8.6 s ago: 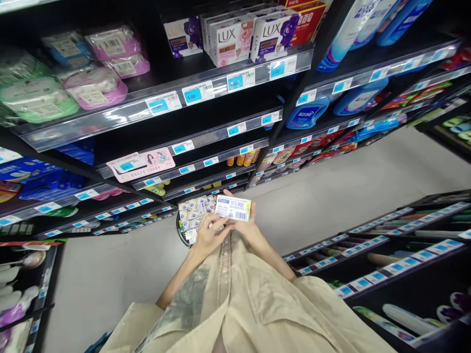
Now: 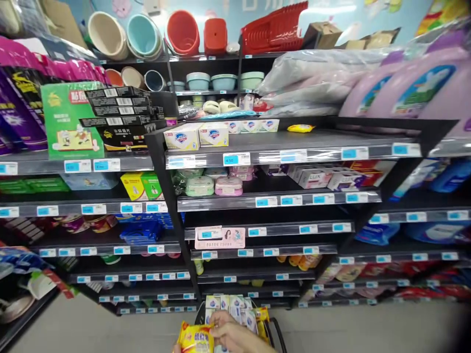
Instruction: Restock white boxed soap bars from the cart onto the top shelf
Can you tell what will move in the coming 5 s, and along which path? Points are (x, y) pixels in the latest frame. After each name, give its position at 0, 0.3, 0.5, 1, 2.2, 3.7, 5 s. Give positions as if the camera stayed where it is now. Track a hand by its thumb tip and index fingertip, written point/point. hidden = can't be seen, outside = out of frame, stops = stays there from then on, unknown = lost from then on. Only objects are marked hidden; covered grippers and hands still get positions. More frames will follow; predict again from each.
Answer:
yellow soap packet: (197, 339) (202, 341) (227, 317) (335, 291) (367, 292) (371, 283) (366, 284)
right hand: (211, 340)/(212, 324) (215, 325)/(212, 321) (234, 306)/(228, 304) (356, 272)/(324, 275) (391, 274)/(363, 278) (392, 270)/(367, 273) (371, 274)/(356, 277)

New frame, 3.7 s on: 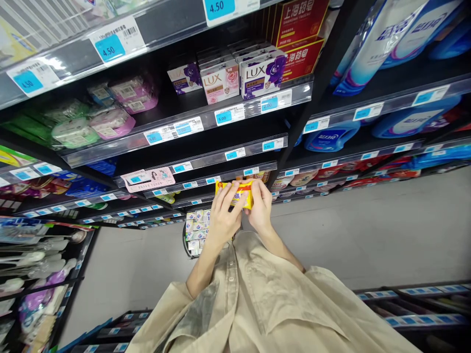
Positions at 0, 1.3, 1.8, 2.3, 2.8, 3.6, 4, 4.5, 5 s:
yellow soap packet: (237, 194) (226, 197) (223, 198) (221, 198) (222, 197) (224, 198) (226, 199) (227, 201) (233, 194)
left hand: (234, 207)/(247, 192) (207, 201)/(209, 182) (204, 201)/(206, 184) (205, 206)/(207, 188) (208, 205)/(209, 186) (204, 206)/(209, 189) (209, 202)/(207, 187) (218, 198)/(213, 185) (239, 209)/(242, 202)
right hand: (254, 180)/(242, 186) (235, 188)/(234, 191) (232, 188)/(232, 193) (229, 188)/(229, 193) (230, 187)/(230, 192) (233, 186)/(234, 193) (235, 188)/(238, 193) (235, 200)/(233, 190) (230, 192)/(237, 189)

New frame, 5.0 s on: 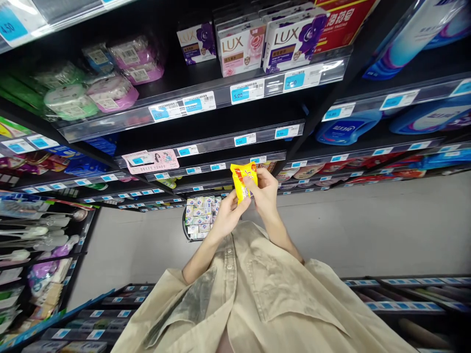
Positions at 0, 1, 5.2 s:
yellow soap packet: (244, 180) (248, 199) hidden
left hand: (249, 197)/(252, 190) (267, 208)/(269, 203) (233, 238)/(236, 237)
right hand: (241, 178)/(247, 176) (241, 192)/(242, 190) (236, 227)/(232, 227)

